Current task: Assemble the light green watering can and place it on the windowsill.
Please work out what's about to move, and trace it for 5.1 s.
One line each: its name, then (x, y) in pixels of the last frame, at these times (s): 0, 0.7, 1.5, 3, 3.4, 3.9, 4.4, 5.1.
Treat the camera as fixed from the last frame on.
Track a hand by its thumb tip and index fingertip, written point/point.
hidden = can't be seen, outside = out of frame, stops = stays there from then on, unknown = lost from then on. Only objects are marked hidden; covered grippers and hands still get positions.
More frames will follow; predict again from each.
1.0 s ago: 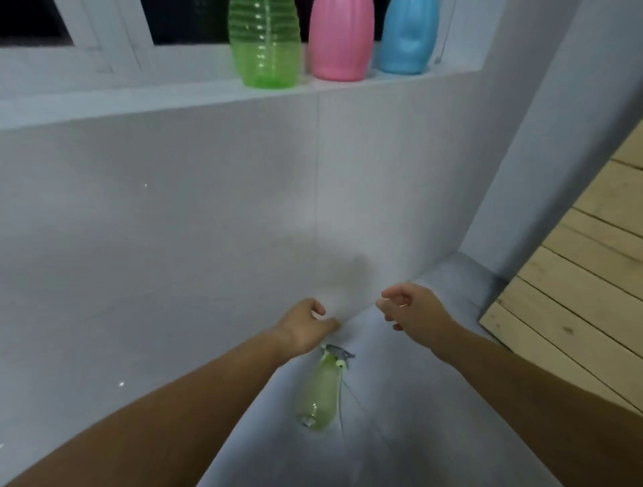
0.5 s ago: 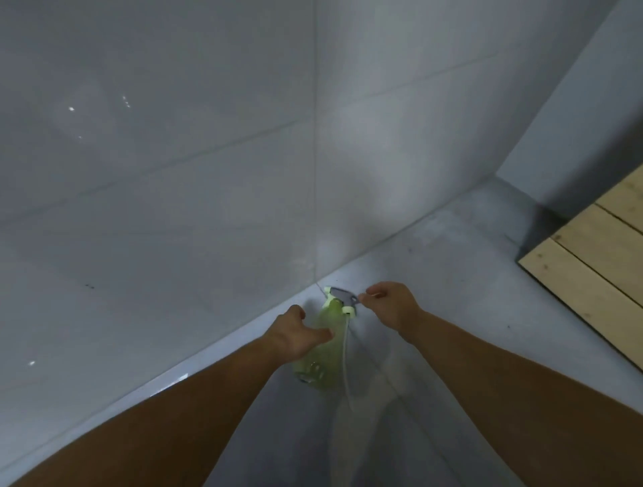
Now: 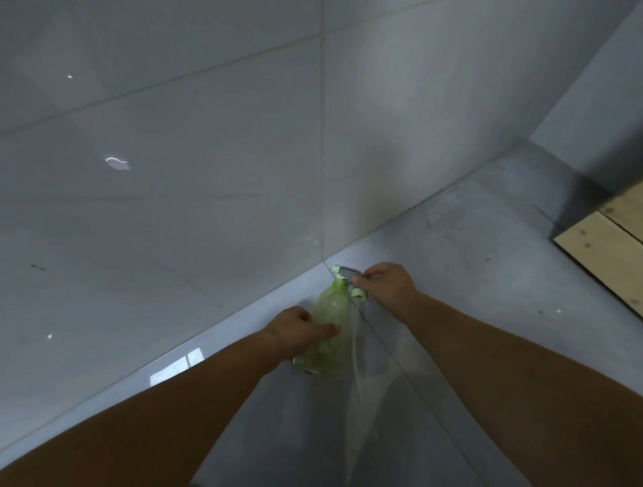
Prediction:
translucent light green spray bottle body: (327, 327) (342, 327) hidden hidden hidden hidden hidden hidden
grey and light green trigger spray head with tube: (352, 278) (390, 264) hidden hidden hidden hidden hidden hidden
left hand: (340, 325)/(316, 321) (351, 334)/(327, 321) unknown
right hand: (351, 278)/(362, 282) (385, 272)/(392, 272) unknown

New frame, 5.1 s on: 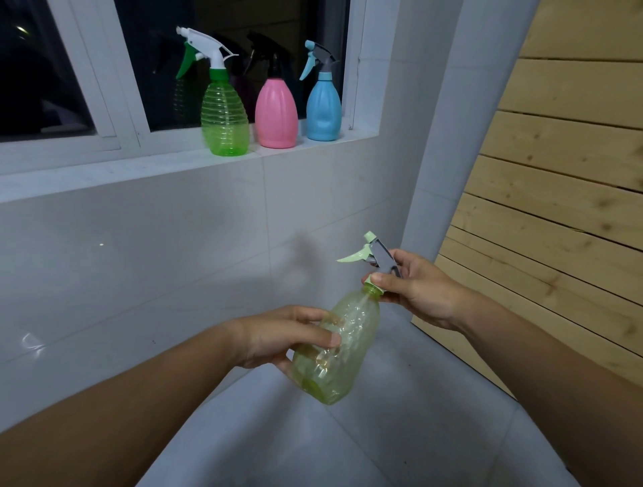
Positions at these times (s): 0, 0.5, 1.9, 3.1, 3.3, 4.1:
translucent light green spray bottle body: (342, 346) (343, 340) (341, 321) (185, 115) (154, 104) (145, 113)
grey and light green trigger spray head with tube: (379, 256) (380, 252) (375, 233) outside outside (110, 12)
left hand: (340, 343)/(350, 333) (342, 335)/(351, 322) (344, 327)/(348, 297) (182, 119)/(178, 96) (153, 104)/(144, 83) (140, 114)/(128, 105)
right hand: (370, 278)/(365, 264) (366, 268)/(364, 259) (367, 257)/(362, 255) (199, 118)/(205, 100) (169, 111)/(166, 90) (152, 123)/(161, 99)

